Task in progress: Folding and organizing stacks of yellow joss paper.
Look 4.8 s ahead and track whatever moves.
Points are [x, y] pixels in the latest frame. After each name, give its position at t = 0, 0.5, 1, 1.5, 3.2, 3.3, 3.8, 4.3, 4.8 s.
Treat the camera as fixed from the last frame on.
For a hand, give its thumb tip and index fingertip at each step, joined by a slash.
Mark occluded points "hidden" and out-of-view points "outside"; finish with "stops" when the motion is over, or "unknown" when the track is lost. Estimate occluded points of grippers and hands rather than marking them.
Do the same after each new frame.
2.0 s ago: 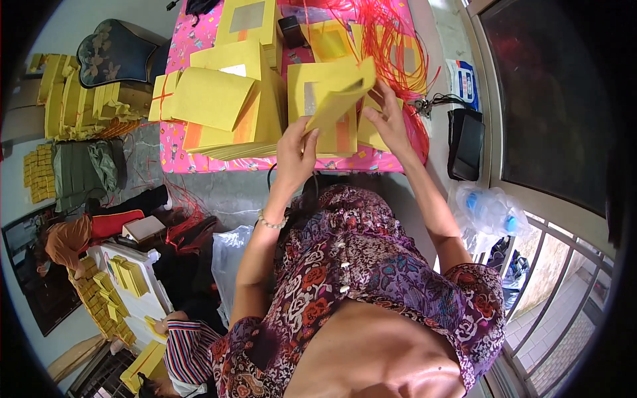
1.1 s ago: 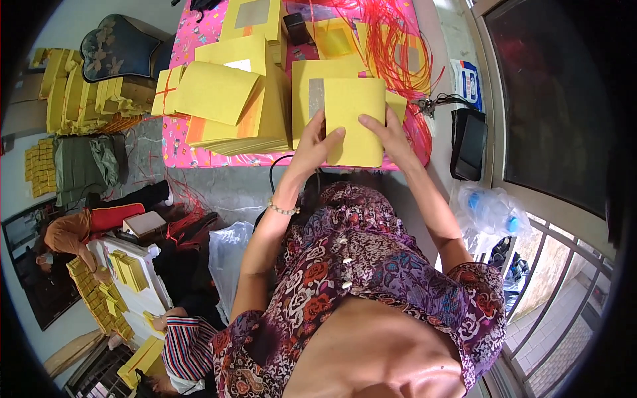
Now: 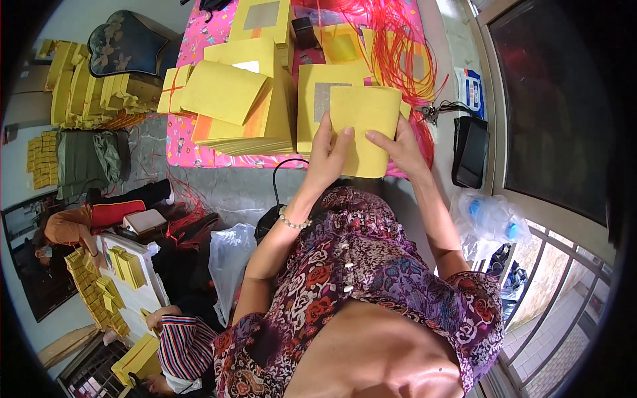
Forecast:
bunch of yellow joss paper: [363, 129] [363, 129] [359, 123] [360, 123] [355, 142] [355, 142] [354, 138] [351, 136] [358, 149]
left hand: [352, 129]/[348, 108] [350, 129]/[347, 108] [348, 113]/[348, 103] [351, 114]/[354, 105] [343, 131]/[346, 116] [343, 131]/[347, 120] [341, 127]/[343, 116] [338, 130]/[337, 115] [346, 140]/[347, 125]
right hand: [368, 132]/[371, 105] [370, 134]/[376, 103] [368, 111]/[364, 101] [369, 108]/[365, 101] [373, 131]/[366, 138] [372, 133]/[366, 139] [364, 153]/[360, 157] [369, 153]/[363, 151] [373, 156]/[367, 152]

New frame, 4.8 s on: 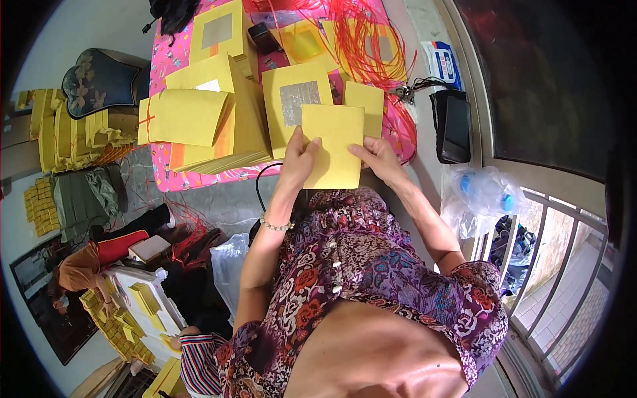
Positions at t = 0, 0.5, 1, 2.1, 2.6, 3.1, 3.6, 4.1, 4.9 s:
bunch of yellow joss paper: [332, 146] [345, 121] [364, 110] [361, 115] [353, 108] stops
bunch of yellow joss paper: [298, 103] [298, 103] [298, 103] [298, 103] [298, 103] [298, 103] [298, 103] [282, 125] [281, 124]
left hand: [320, 139]/[319, 123] [322, 126]/[320, 114] [310, 140]/[307, 131] [309, 142]/[306, 134] [305, 156]/[302, 140] [309, 154]/[307, 142] [310, 153]/[305, 141] [310, 151]/[304, 141] [299, 136]/[295, 135]
right hand: [351, 149]/[344, 146] [364, 135]/[359, 135] [379, 120]/[377, 122] [374, 126]/[386, 114] [353, 135]/[355, 121] [340, 149]/[339, 140] [339, 144]/[340, 139] [336, 140]/[338, 135] [342, 134]/[350, 120]

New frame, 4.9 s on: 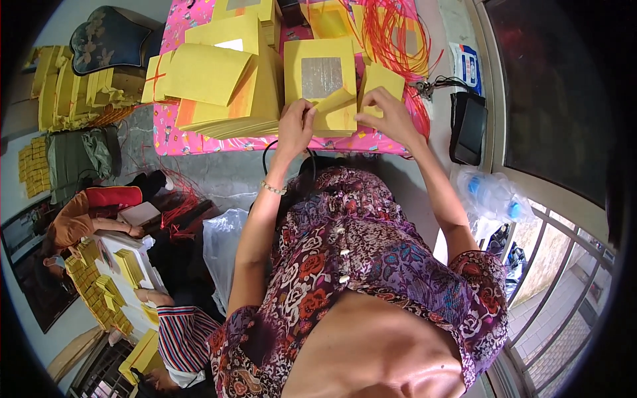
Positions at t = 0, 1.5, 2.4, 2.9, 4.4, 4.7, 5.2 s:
bunch of yellow joss paper: [321, 83] [321, 83] [330, 73] [343, 93] [341, 91] [342, 99] [338, 99]
left hand: [314, 111]/[310, 110] [313, 110]/[308, 110] [308, 102]/[308, 101] [312, 94]/[301, 84] [324, 92]/[325, 80] [323, 102]/[321, 90] [322, 101]/[321, 91]
right hand: [359, 116]/[368, 103] [358, 129]/[363, 118] [341, 97]/[353, 64] [348, 106]/[344, 82] [344, 100]/[347, 81] [340, 108]/[344, 89] [345, 108]/[343, 79]

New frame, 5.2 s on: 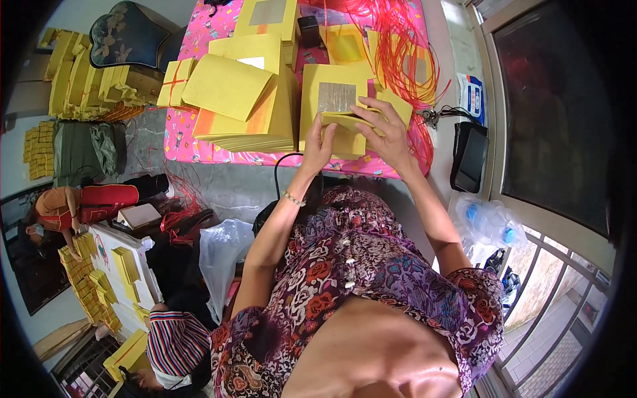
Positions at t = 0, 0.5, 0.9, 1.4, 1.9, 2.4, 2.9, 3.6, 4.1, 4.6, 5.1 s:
bunch of yellow joss paper: [350, 123] [352, 121] [354, 121] [361, 121] [345, 129] [341, 130] [337, 121] [359, 127] [401, 117] [387, 125] [387, 127]
left hand: [334, 124]/[333, 114] [339, 114]/[342, 104] [342, 113]/[343, 102] [348, 120]/[339, 95] [329, 121]/[328, 102] [325, 120]/[327, 106] [321, 112]/[325, 98] [341, 115]/[343, 101] [372, 108]/[368, 98] [353, 123]/[350, 112] [353, 131]/[352, 121]
right hand: [356, 133]/[356, 105] [357, 127]/[358, 111] [361, 125]/[357, 115] [373, 119]/[370, 105] [367, 98]/[361, 96] [359, 123]/[356, 129] [354, 137]/[350, 145] [382, 111]/[376, 115] [414, 121]/[407, 119] [395, 126]/[396, 128] [394, 131]/[400, 129]

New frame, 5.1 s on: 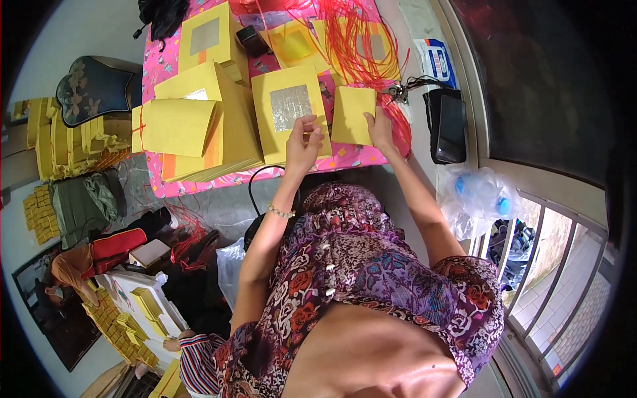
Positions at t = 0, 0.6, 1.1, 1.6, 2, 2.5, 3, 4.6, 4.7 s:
bunch of yellow joss paper: [354, 115] [356, 114] [355, 115] [329, 116] stops
bunch of yellow joss paper: [290, 111] [290, 111] [290, 111] [290, 111] [290, 111] [290, 111] [290, 114] [309, 130] [310, 130]
left hand: [318, 130]/[316, 119] [318, 133]/[313, 123] [320, 135]/[316, 126] [299, 145]/[292, 130] [300, 159]/[296, 143] [301, 159]/[296, 144] [301, 158]/[296, 144] [296, 139]/[274, 122] [298, 139]/[277, 120]
right hand: [366, 115]/[373, 112] [367, 112]/[379, 101] [367, 113]/[378, 104] [371, 109]/[380, 97] [331, 155]/[327, 138] [331, 148]/[331, 144] [330, 146]/[331, 144] [318, 146]/[313, 117] [320, 143]/[315, 114]

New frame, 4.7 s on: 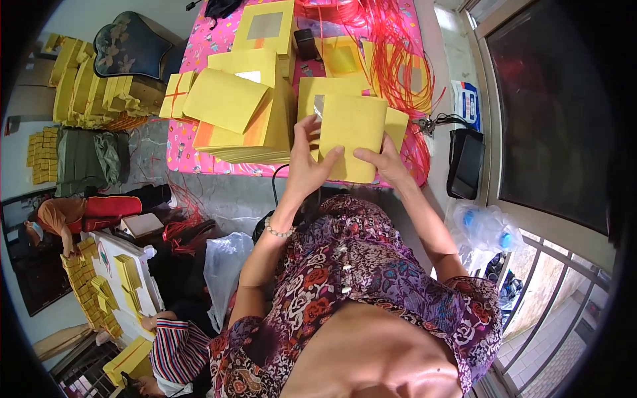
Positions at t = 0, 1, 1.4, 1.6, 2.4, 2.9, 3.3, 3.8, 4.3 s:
bunch of yellow joss paper: [352, 137] [352, 134] [352, 134] [353, 133] [353, 141] [350, 133] [346, 135] [328, 135] [318, 143]
left hand: [337, 144]/[321, 121] [338, 131]/[339, 113] [338, 131]/[338, 114] [343, 139]/[333, 114] [338, 140]/[330, 114] [339, 130]/[338, 113] [337, 131]/[334, 114] [316, 135]/[311, 119] [305, 144]/[299, 126]
right hand: [355, 153]/[354, 125] [365, 132]/[358, 118] [361, 135]/[358, 114] [360, 140]/[364, 112] [372, 122]/[363, 115] [361, 122]/[355, 114] [359, 128]/[354, 122] [342, 143]/[338, 133] [341, 119]/[334, 118]

